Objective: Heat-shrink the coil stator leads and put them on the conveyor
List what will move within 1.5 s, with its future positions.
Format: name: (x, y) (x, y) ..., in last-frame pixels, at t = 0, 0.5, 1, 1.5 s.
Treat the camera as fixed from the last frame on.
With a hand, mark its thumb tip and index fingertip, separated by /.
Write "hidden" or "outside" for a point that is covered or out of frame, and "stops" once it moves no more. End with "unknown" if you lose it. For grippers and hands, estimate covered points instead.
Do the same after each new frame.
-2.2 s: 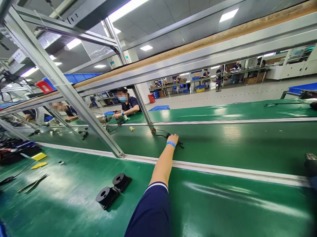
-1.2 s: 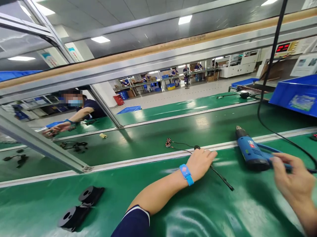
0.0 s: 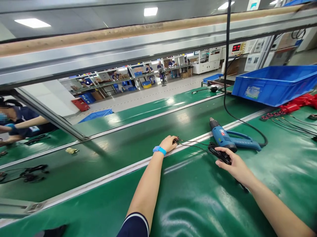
coil stator with black cable: (175, 142) (193, 175) (196, 190) (196, 190)
coil stator with black cable: (177, 139) (194, 167) (196, 178) (196, 178)
left hand: (176, 144)/(177, 139) (194, 177)/(192, 169) outside outside
right hand: (216, 161)/(215, 150) (266, 171)/(257, 162) (247, 152)/(245, 142) (236, 145)/(237, 138)

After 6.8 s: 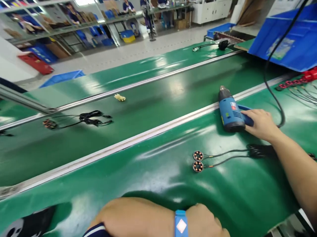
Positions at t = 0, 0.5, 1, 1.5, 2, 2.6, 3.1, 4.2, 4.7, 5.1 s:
coil stator with black cable: (198, 167) (197, 166) (201, 173) (202, 184) (201, 189) stops
coil stator with black cable: (198, 156) (198, 156) (198, 156) (198, 156) (199, 155) (203, 163) (198, 175) (196, 179) stops
coil stator with black cable: (51, 125) (51, 125) (51, 125) (51, 125) (51, 125) (51, 125) (51, 125) (51, 125) (108, 103) (114, 101)
coil stator with black cable: (47, 122) (47, 122) (47, 122) (47, 122) (47, 122) (47, 122) (47, 122) (47, 122) (104, 100) (110, 98)
right hand: (240, 122)/(240, 112) (236, 146)/(231, 138) (210, 169)/(210, 174) (216, 171)/(206, 163) (209, 165)/(202, 152) (210, 155)/(208, 159) (241, 138)/(243, 139) (242, 141)/(245, 139) unknown

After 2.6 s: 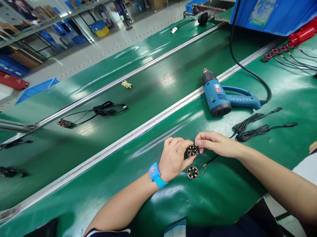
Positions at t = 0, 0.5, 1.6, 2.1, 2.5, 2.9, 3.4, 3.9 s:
coil stator with black cable: (192, 151) (189, 163) (188, 167) stops
coil stator with black cable: (66, 124) (66, 124) (66, 124) (57, 105) (60, 99) (19, 86) (50, 100) (118, 103)
coil stator with black cable: (62, 122) (62, 122) (62, 122) (57, 102) (64, 98) (58, 90) (85, 91) (127, 93)
left hand: (195, 154)/(193, 145) (196, 174)/(190, 166) (120, 117)/(117, 110) (133, 97)/(128, 86) (133, 99)/(132, 92) (132, 104)/(133, 92) (166, 120)/(175, 105) (190, 129)/(200, 115)
right hand: (196, 143)/(196, 147) (226, 120)/(229, 120) (228, 122)/(232, 119) unknown

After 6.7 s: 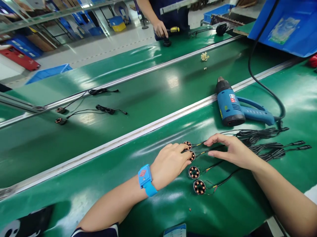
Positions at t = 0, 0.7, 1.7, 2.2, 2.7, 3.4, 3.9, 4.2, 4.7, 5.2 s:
coil stator with black cable: (191, 155) (193, 157) (192, 165) stops
coil stator with black cable: (187, 145) (187, 145) (188, 146) (190, 150) (188, 154) stops
coil stator with black cable: (61, 121) (61, 121) (61, 121) (61, 121) (61, 121) (98, 99) (107, 94) (110, 93) (118, 101) (131, 165)
coil stator with black cable: (61, 110) (61, 110) (61, 110) (61, 110) (61, 110) (61, 110) (97, 81) (102, 83) (112, 90) (121, 156)
left hand: (190, 161)/(191, 158) (193, 163)/(189, 161) (188, 154)/(188, 148) (192, 157)/(188, 153) (176, 138)/(174, 137) (111, 106)/(99, 97) (111, 95)/(104, 93) (116, 94)/(109, 92) (123, 102)/(117, 103) (141, 152)/(131, 146)
right hand: (208, 153)/(207, 145) (199, 161)/(198, 157) (199, 153)/(190, 141) (196, 143)/(194, 147) (205, 133)/(198, 132) (200, 141)/(197, 137) unknown

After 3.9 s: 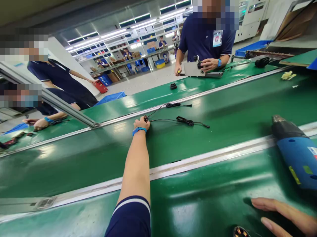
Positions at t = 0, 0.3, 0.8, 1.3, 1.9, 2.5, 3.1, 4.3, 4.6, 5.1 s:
coil stator with black cable: (241, 232) (241, 232) (241, 232) (241, 232) (241, 232) (241, 232) outside outside stops
coil stator with black cable: (146, 120) (149, 120) (154, 130) outside (169, 231) outside outside (251, 223) (247, 226) (254, 236)
coil stator with black cable: (146, 117) (149, 118) (157, 128) outside (180, 231) (199, 221) (198, 203) (252, 177) stops
left hand: (148, 121)/(143, 118) (153, 120)/(147, 117) (158, 130)/(152, 129) (171, 206)/(160, 190) (202, 144)/(200, 136) outside outside (248, 221)/(240, 201) (245, 228)/(244, 214) outside/(246, 233)

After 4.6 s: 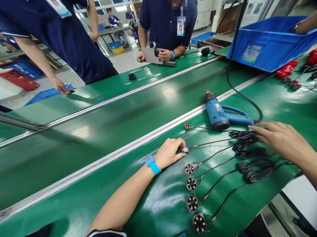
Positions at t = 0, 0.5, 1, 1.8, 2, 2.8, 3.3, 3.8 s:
coil stator with black cable: (187, 126) (187, 126) (186, 129) (182, 141) (180, 140) (180, 139) (180, 140) (180, 144)
left hand: (186, 154)/(185, 147) (186, 162)/(185, 155) (189, 133)/(186, 129) (185, 146)/(183, 138) (184, 145)/(181, 137) (185, 145)/(179, 136) (185, 145)/(180, 136) (187, 151)/(180, 147)
right hand: (257, 136)/(251, 127) (266, 142)/(258, 135) (195, 131)/(191, 125) (191, 134)/(190, 137) (191, 137)/(190, 139) (190, 139)/(191, 138) (189, 138)/(190, 139) (196, 137)/(193, 137)

